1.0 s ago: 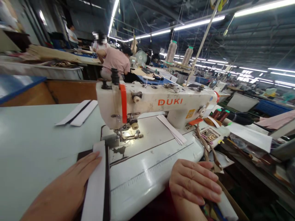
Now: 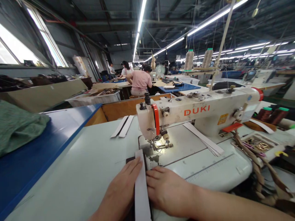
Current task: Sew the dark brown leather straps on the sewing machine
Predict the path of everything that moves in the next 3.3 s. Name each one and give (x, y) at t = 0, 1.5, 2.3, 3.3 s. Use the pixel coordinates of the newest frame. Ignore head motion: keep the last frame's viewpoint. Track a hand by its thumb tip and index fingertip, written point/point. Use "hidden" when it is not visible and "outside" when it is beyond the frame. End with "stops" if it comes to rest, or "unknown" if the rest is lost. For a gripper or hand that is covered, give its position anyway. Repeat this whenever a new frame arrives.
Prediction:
dark brown leather strap with zipper: (136, 189) (141, 170) (140, 173) (146, 181)
white-backed leather strip: (141, 186) (149, 173) (149, 177) (153, 183)
left hand: (133, 178)/(144, 163) (138, 176)/(153, 161) (140, 177)/(153, 162) (147, 172)/(155, 162)
right hand: (147, 201)/(147, 194) (148, 191)/(151, 187) (149, 197)/(151, 189) (154, 179)/(160, 182)

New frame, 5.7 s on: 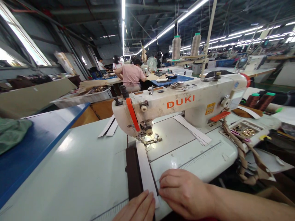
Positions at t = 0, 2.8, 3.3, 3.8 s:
dark brown leather strap with zipper: (134, 175) (133, 173) (132, 162) (131, 147)
white-backed leather strip: (146, 173) (144, 168) (143, 160) (139, 147)
right hand: (166, 202)/(160, 202) (158, 201)/(157, 199) (156, 183)/(159, 181) (149, 157)/(150, 157)

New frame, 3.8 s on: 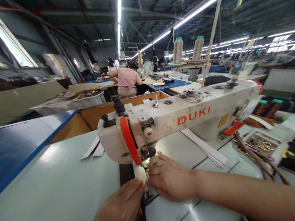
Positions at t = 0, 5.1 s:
stack of white strips: (205, 147) (200, 139)
right hand: (152, 189)/(154, 188) (202, 155)/(200, 145)

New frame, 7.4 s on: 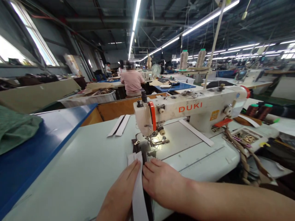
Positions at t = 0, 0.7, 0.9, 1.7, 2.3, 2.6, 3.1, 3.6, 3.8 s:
dark brown leather strap with zipper: (144, 184) (143, 172) (143, 169) (143, 166) (143, 171) (143, 174) (144, 172) (146, 160) (146, 160)
white-backed leather strip: (130, 163) (136, 159) (136, 157) (137, 157) (136, 157) (137, 159) (137, 157) (141, 148) (141, 147)
white-backed leather strip: (139, 187) (149, 175) (149, 172) (150, 169) (150, 173) (150, 176) (150, 173) (153, 162) (153, 163)
left hand: (132, 182)/(141, 165) (139, 175)/(149, 162) (139, 175)/(150, 161) (139, 173)/(153, 156) (139, 173)/(151, 161) (139, 169)/(151, 161) (144, 172)/(153, 161) (149, 159)/(154, 150) (150, 158)/(155, 149)
right hand: (144, 188)/(141, 176) (149, 192)/(150, 183) (149, 188)/(152, 183) (151, 182)/(149, 179) (150, 190)/(150, 184) (156, 187)/(155, 180) (152, 180)/(158, 182) (155, 165)/(160, 167) (155, 164)/(159, 167)

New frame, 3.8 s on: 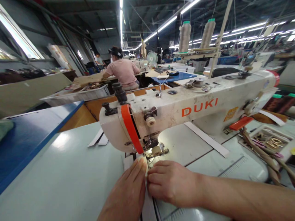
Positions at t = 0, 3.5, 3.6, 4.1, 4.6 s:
dark brown leather strap with zipper: (136, 185) (140, 198) (140, 197) (137, 181) (134, 160)
white-backed leather strip: (129, 165) (132, 200) (131, 200) (130, 183) (127, 162)
white-backed leather strip: (147, 189) (150, 200) (149, 198) (147, 183) (143, 163)
right hand: (149, 192)/(156, 193) outside outside outside/(169, 218) (153, 177)/(155, 177)

